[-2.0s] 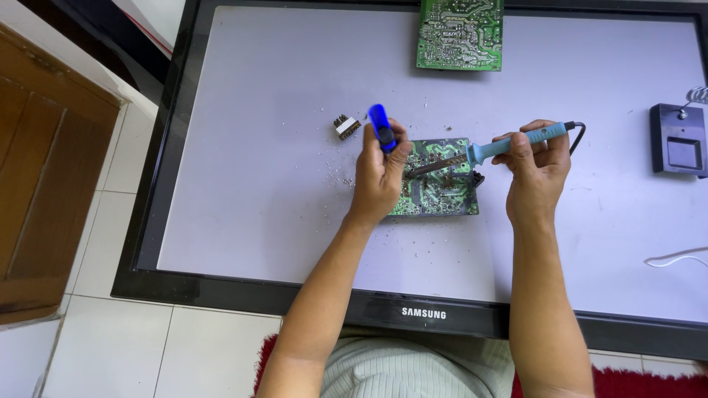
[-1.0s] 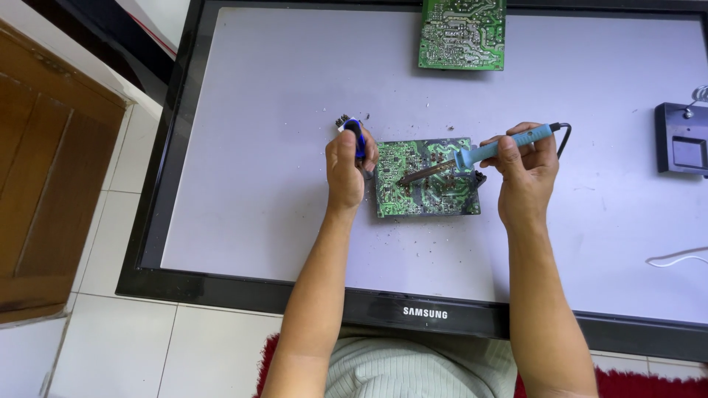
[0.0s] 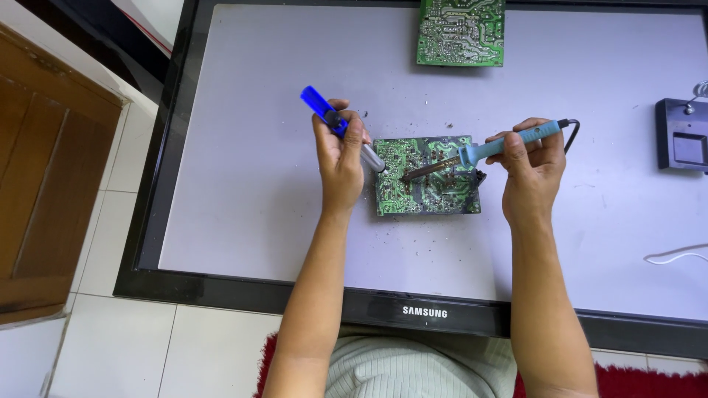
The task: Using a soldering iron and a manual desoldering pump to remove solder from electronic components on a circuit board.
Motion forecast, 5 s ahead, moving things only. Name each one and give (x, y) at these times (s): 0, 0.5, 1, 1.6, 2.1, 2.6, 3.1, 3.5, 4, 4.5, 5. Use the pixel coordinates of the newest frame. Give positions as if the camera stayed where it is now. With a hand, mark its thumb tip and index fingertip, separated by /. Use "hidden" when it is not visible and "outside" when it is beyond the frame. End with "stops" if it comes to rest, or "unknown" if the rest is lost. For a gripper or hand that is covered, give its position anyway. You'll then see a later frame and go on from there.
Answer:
blue and silver desoldering pump: (346, 133) (356, 135) (368, 137) (375, 141) (339, 143) (335, 144) (316, 128) (324, 147) (329, 135) (355, 134) (360, 135)
left hand: (355, 121)/(348, 105) (366, 124)/(358, 109) (382, 128)/(377, 113) (390, 133)/(389, 121) (315, 116)/(327, 112) (316, 119)/(329, 114) (307, 113)/(307, 96) (276, 134)/(326, 155) (318, 122)/(338, 117) (370, 124)/(360, 111) (376, 126)/(366, 114)

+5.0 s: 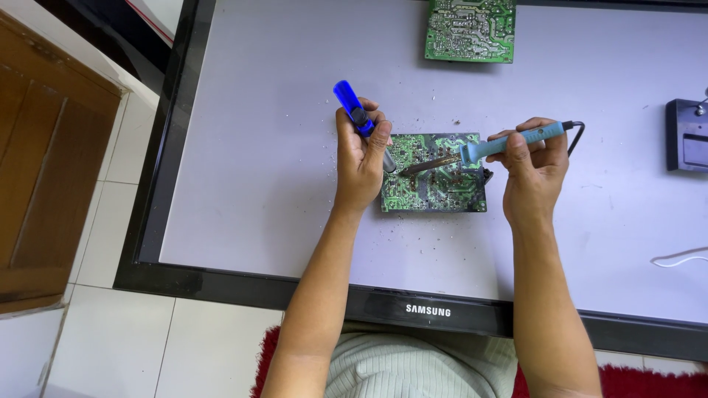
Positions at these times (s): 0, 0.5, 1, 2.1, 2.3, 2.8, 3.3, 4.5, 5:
light blue soldering iron: (481, 149) (482, 149) (490, 147) (489, 148) (489, 148) (490, 147) (493, 146) (490, 146) (496, 146)
blue and silver desoldering pump: (368, 130) (370, 131) (386, 136) (342, 148) (351, 141) (346, 129) (360, 130) (365, 131) (366, 131)
left hand: (384, 121)/(375, 109) (388, 123)/(378, 111) (407, 136)/(402, 128) (326, 127)/(351, 153) (349, 125)/(365, 134) (355, 116)/(349, 106) (374, 121)/(365, 112) (378, 119)/(370, 112) (379, 120)/(373, 111)
right hand: (517, 134)/(523, 128) (518, 134)/(524, 129) (524, 131)/(531, 127) (524, 130)/(530, 127) (523, 131)/(529, 128) (524, 130)/(530, 127) (528, 128)/(535, 125) (524, 131)/(531, 127) (530, 129)/(536, 126)

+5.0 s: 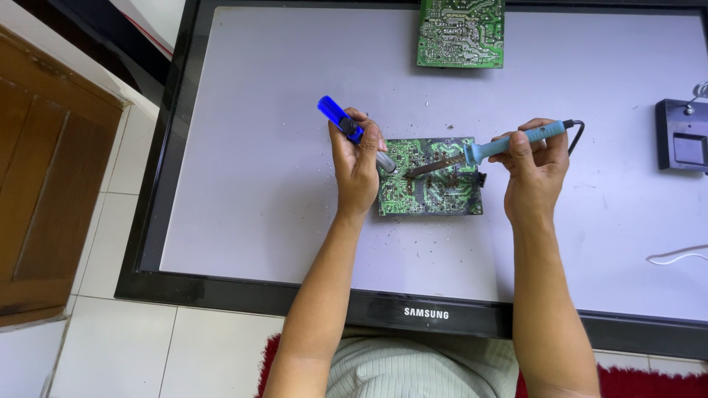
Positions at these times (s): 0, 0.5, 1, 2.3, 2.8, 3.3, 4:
light blue soldering iron: (488, 149) (489, 149) (490, 148) (480, 149) (477, 150) (484, 148) (469, 151)
blue and silver desoldering pump: (360, 137) (370, 139) (387, 144) (339, 137) (362, 137) (370, 139) (334, 134)
left hand: (372, 126)/(365, 118) (386, 132)/(379, 123) (404, 142)/(401, 138) (346, 126)/(346, 116) (377, 127)/(369, 118) (390, 133)/(384, 124) (342, 122)/(341, 109)
right hand: (520, 132)/(526, 129) (521, 131)/(529, 129) (521, 131)/(530, 129) (513, 133)/(520, 130) (509, 134)/(516, 130) (518, 132)/(524, 129) (501, 139)/(508, 133)

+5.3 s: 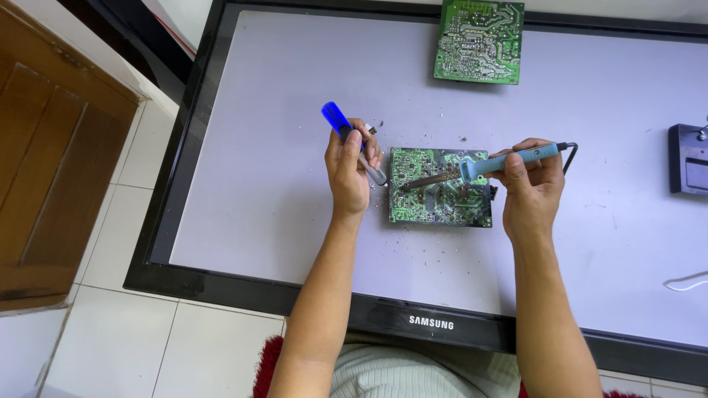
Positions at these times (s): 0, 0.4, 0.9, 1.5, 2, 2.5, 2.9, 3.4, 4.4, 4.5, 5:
blue and silver desoldering pump: (355, 147) (359, 146) (362, 146) (365, 146) (373, 145) (383, 147) (391, 151) (366, 144) (350, 145) (351, 143) (365, 143)
left hand: (357, 131)/(366, 134) (360, 132)/(371, 133) (364, 133)/(373, 133) (375, 135)/(378, 132) (393, 138)/(387, 131) (403, 141)/(397, 136) (412, 146)/(405, 143) (383, 136)/(381, 132) (352, 133)/(366, 133) (358, 132)/(363, 127) (384, 134)/(378, 126)

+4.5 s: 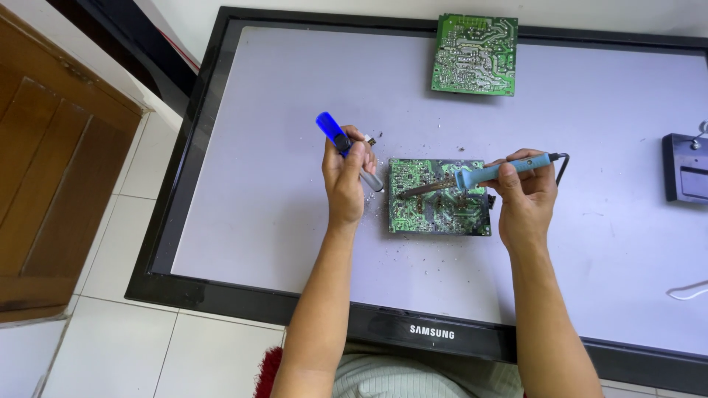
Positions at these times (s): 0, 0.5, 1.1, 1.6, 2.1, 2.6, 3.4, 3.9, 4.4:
light blue soldering iron: (477, 176) (480, 175) (481, 178) (495, 166) (524, 181) (540, 168) (532, 151) (498, 143) (495, 150)
blue and silver desoldering pump: (351, 154) (365, 153) (379, 156) (370, 163) (385, 174) (378, 172) (368, 171) (367, 171) (375, 168)
left hand: (358, 143)/(363, 138) (383, 145)/(377, 137) (398, 152)/(393, 151) (388, 156)/(385, 160) (396, 176)/(392, 184) (396, 181)/(396, 168) (389, 172)/(387, 160) (384, 175)/(381, 168) (388, 174)/(384, 166)
right hand: (508, 164)/(514, 159) (510, 163)/(516, 159) (509, 161)/(509, 160) (510, 148)/(527, 155) (560, 162)/(543, 172) (581, 176)/(563, 168) (575, 169)/(557, 159) (538, 148)/(523, 144) (533, 150)/(517, 147)

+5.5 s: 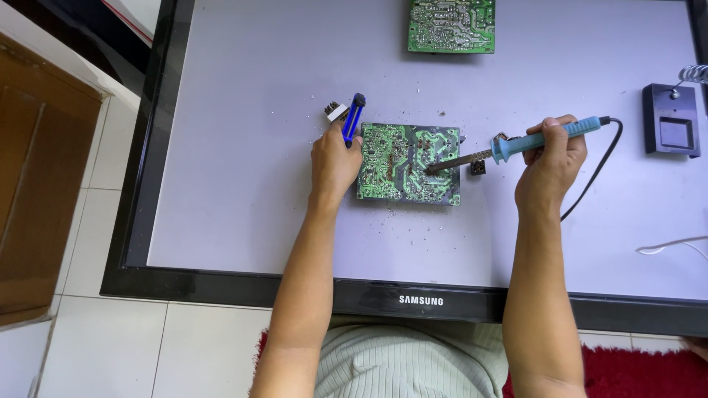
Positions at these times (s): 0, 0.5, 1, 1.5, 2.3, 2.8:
blue and silver desoldering pump: (347, 140) (329, 111) (381, 104) (391, 113) (397, 130) (394, 121)
left hand: (357, 138)/(356, 133) (346, 96)/(337, 84) (395, 88)/(393, 80) (407, 104)/(404, 99) (398, 116)/(415, 137) (397, 111)/(413, 118)

